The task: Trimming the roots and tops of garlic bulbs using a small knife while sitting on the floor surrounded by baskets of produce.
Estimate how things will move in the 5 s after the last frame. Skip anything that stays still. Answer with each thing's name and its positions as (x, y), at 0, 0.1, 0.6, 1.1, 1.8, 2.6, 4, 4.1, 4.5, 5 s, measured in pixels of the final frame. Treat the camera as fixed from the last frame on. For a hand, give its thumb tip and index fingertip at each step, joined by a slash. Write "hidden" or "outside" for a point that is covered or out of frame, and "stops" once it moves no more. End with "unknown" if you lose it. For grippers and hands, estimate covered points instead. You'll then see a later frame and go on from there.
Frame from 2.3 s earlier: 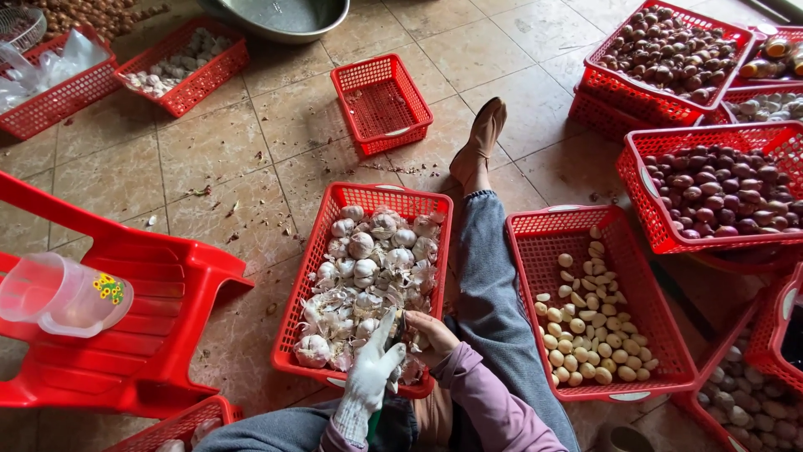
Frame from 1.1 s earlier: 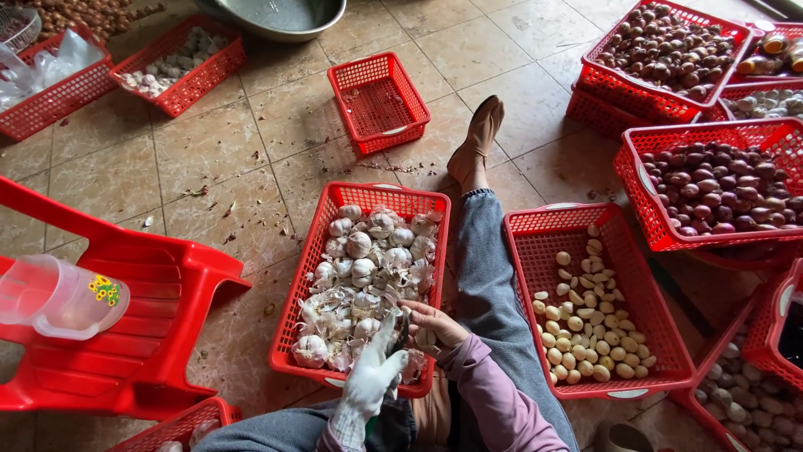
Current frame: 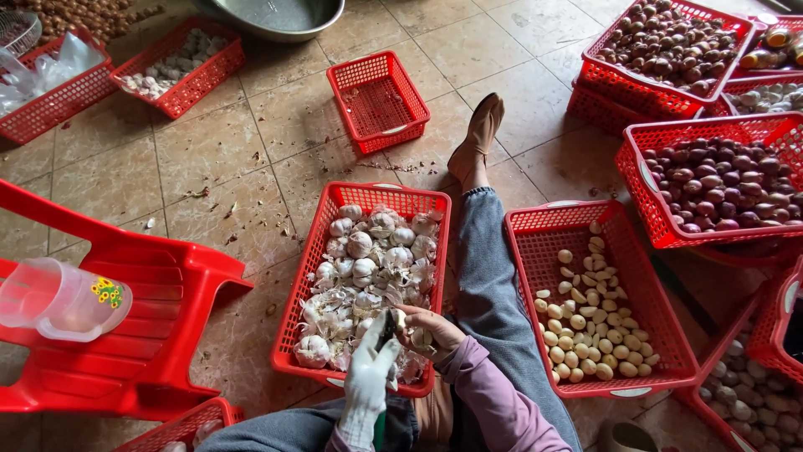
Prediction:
garlic clove: hidden hidden hidden hidden hidden hidden (440, 316) (422, 316) (409, 310) (414, 318)
left hand: (393, 344)/(383, 310) (391, 339)/(383, 309) (397, 349)/(387, 310) (375, 332)/(367, 306) (388, 342)/(374, 309) (406, 352)/(398, 316) (388, 347)/(378, 313) (401, 355)/(392, 311) (405, 359)/(399, 309) (406, 363)/(403, 317)
right hand: (409, 321)/(395, 307) (407, 322)/(394, 307) (404, 324)/(396, 314) (397, 322)/(395, 304) (412, 313)/(409, 310) (412, 309)/(416, 311) (460, 280)/(442, 296) (438, 292)/(425, 294) (412, 318)/(403, 291) (418, 329)/(403, 305)

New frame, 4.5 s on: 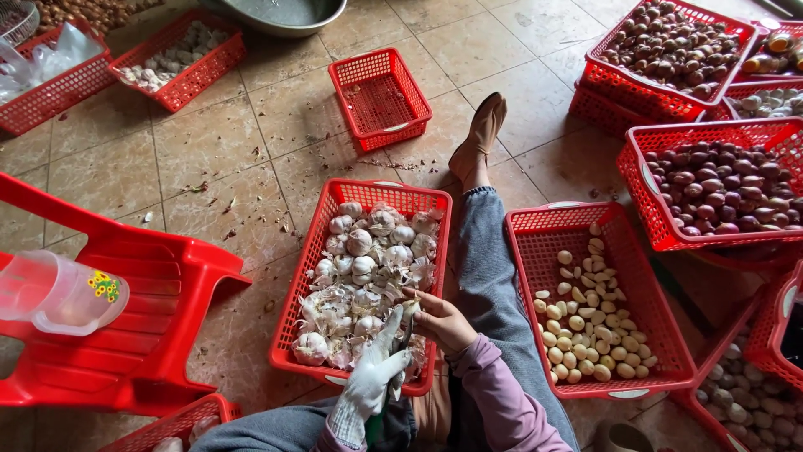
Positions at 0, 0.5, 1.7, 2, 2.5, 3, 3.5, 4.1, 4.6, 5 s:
garlic clove: (412, 308) (416, 317) (399, 307) (408, 313) (394, 312) (407, 323) (400, 318) (405, 313) (395, 318) (403, 309)
left hand: (408, 357)/(402, 307) (409, 361)/(406, 314) (399, 343)/(391, 309) (413, 348)/(400, 310) (381, 340)/(387, 310) (398, 349)/(393, 314) (389, 343)/(384, 311) (393, 348)/(381, 304) (387, 337)/(381, 305) (402, 349)/(390, 305)
right hand: (415, 317)/(405, 289) (420, 327)/(405, 303) (404, 314)/(401, 306) (416, 312)/(408, 309) (393, 316)/(387, 292) (407, 316)/(404, 318) (407, 310)/(397, 313) (415, 308)/(400, 303) (407, 318)/(393, 310) (412, 313)/(403, 298)

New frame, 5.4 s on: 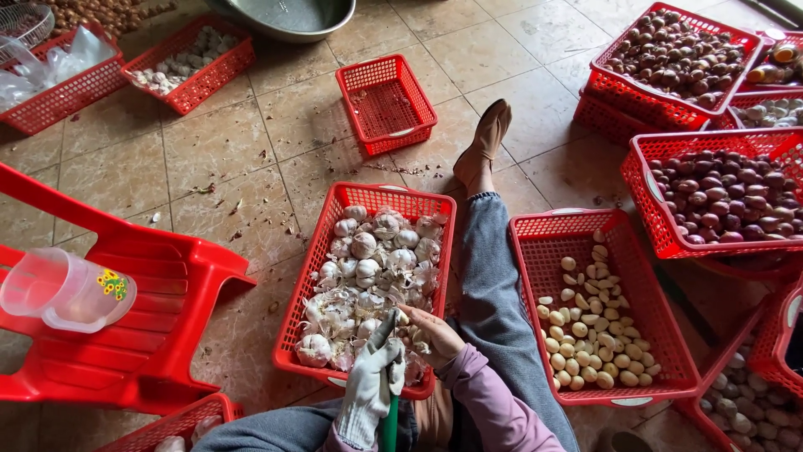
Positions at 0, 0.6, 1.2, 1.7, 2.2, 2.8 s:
small green-handled knife: (391, 354) (393, 347) (388, 352) (375, 350) (392, 347) (370, 350)
garlic clove: (401, 316) (407, 321) (396, 318) (410, 310) (407, 317) (544, 284)
left hand: (394, 345)/(394, 314) (401, 348)/(394, 312) (382, 338)/(389, 331) (371, 332)/(376, 319) (401, 350)/(395, 313) (375, 338)/(368, 306)
right hand: (413, 314)/(396, 305) (405, 330)/(402, 315) (399, 330)/(394, 308) (417, 314)/(407, 301) (415, 319)/(403, 305) (477, 283)/(462, 282)

